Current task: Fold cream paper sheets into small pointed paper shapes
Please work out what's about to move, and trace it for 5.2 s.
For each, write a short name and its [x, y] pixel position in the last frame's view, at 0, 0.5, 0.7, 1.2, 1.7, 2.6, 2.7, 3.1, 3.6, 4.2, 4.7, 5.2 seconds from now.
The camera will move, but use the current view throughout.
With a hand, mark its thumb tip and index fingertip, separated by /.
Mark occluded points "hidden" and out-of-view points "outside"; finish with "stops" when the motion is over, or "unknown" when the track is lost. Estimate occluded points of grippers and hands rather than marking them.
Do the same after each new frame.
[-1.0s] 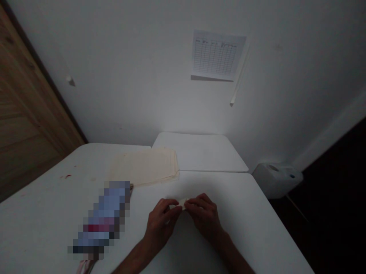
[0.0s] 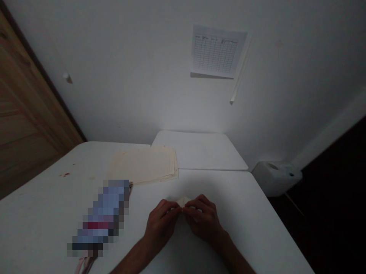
left hand: [178, 211]/[182, 211] [178, 213]/[184, 214] [178, 213]/[184, 213] [179, 214]/[185, 213] [180, 216]/[185, 215] [171, 210]/[175, 211] [170, 208]/[173, 208] [176, 210]/[176, 198] [175, 206]/[175, 194] [174, 206]/[176, 195] [170, 205]/[174, 194] [172, 205]/[177, 199]
right hand: [187, 213]/[182, 212] [186, 214]/[184, 215] [186, 214]/[184, 215] [187, 213]/[184, 214] [184, 215]/[182, 216] [193, 208]/[191, 210] [191, 209]/[189, 212] [190, 211]/[187, 213] [192, 209]/[190, 210] [195, 205]/[191, 199] [199, 202]/[193, 197] [198, 202]/[191, 195]

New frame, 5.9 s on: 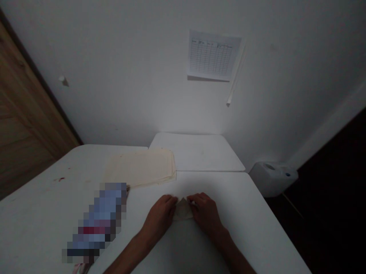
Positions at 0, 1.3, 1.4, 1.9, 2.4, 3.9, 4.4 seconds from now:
left hand: [172, 207]/[179, 203] [177, 217]/[182, 211] [176, 217]/[182, 211] [180, 223]/[184, 211] [182, 224]/[185, 216] [180, 208]/[182, 210] [178, 208]/[180, 209]
right hand: [192, 203]/[186, 202] [190, 209]/[187, 210] [192, 210]/[187, 210] [196, 215]/[188, 212] [192, 213]/[189, 211] [191, 209]/[189, 205] [192, 208]/[189, 206]

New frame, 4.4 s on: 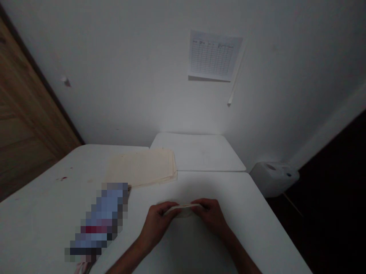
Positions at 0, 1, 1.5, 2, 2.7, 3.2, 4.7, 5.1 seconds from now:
left hand: [180, 208]/[182, 209] [181, 211]/[184, 211] [182, 213]/[185, 212] [183, 215]/[184, 211] [176, 219]/[185, 215] [180, 215]/[184, 213] [177, 219]/[180, 218] [176, 217]/[179, 218]
right hand: [193, 208]/[190, 206] [191, 210]/[189, 212] [189, 214]/[189, 210] [188, 213]/[187, 211] [188, 212]/[185, 208] [187, 213]/[185, 214] [187, 216]/[187, 219] [190, 218]/[187, 216]

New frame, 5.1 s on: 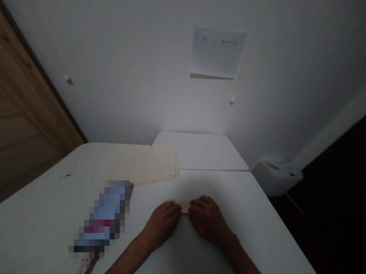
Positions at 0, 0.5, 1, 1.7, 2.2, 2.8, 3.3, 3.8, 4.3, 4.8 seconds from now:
right hand: [192, 216]/[189, 214] [190, 213]/[188, 214] [190, 213]/[187, 215] [189, 210]/[188, 214] [186, 210]/[185, 212] [192, 211]/[191, 212] [194, 214]/[192, 213] [196, 211]/[192, 210] [198, 211]/[192, 208] [196, 210]/[194, 210]

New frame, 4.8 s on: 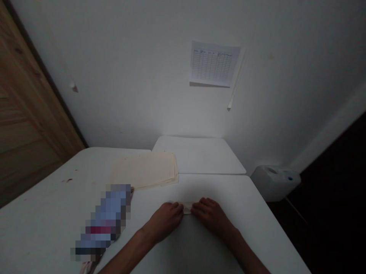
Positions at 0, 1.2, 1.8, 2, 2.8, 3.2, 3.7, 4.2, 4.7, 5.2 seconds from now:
folded cream paper: [188, 209] [186, 215] [185, 212] [186, 211] [185, 216] [184, 215] [184, 209] [183, 209] [182, 210] [185, 208]
left hand: [179, 215]/[180, 217] [185, 213]/[185, 223] [183, 214]/[184, 211] [182, 220]/[183, 206] [178, 212]/[179, 213] [177, 210]/[178, 215] [174, 211]/[179, 216] [169, 213]/[177, 209] [168, 208]/[174, 206] [175, 213]/[183, 209]
right hand: [195, 214]/[193, 214] [191, 213]/[190, 215] [193, 208]/[191, 213] [194, 204]/[192, 204] [193, 211]/[189, 211] [189, 211]/[188, 213] [189, 211]/[188, 213] [192, 209]/[190, 211] [192, 205]/[188, 203] [195, 208]/[191, 211]

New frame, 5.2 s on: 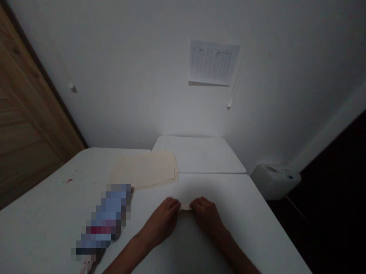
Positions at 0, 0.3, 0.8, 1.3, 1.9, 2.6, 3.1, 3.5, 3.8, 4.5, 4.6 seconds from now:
folded cream paper: [185, 208] [185, 209] [185, 211] [186, 211] [186, 211] [190, 210] [192, 212] [193, 212] [190, 211] stops
left hand: [174, 212]/[183, 209] [171, 216]/[181, 211] [174, 220]/[182, 212] [179, 215]/[181, 216] [180, 218]/[185, 217] [185, 214]/[186, 219] [181, 218]/[194, 210] [182, 216]/[189, 215] [179, 218]/[184, 219] [182, 216]/[187, 215] [180, 217]/[185, 214]
right hand: [195, 207]/[191, 210] [193, 209]/[191, 211] [197, 214]/[189, 210] [195, 213]/[191, 210] [194, 215]/[185, 206] [199, 215]/[194, 205] [205, 220]/[199, 212] [212, 226]/[206, 217] [207, 217]/[206, 221] [198, 213]/[191, 206] [201, 213]/[195, 205]

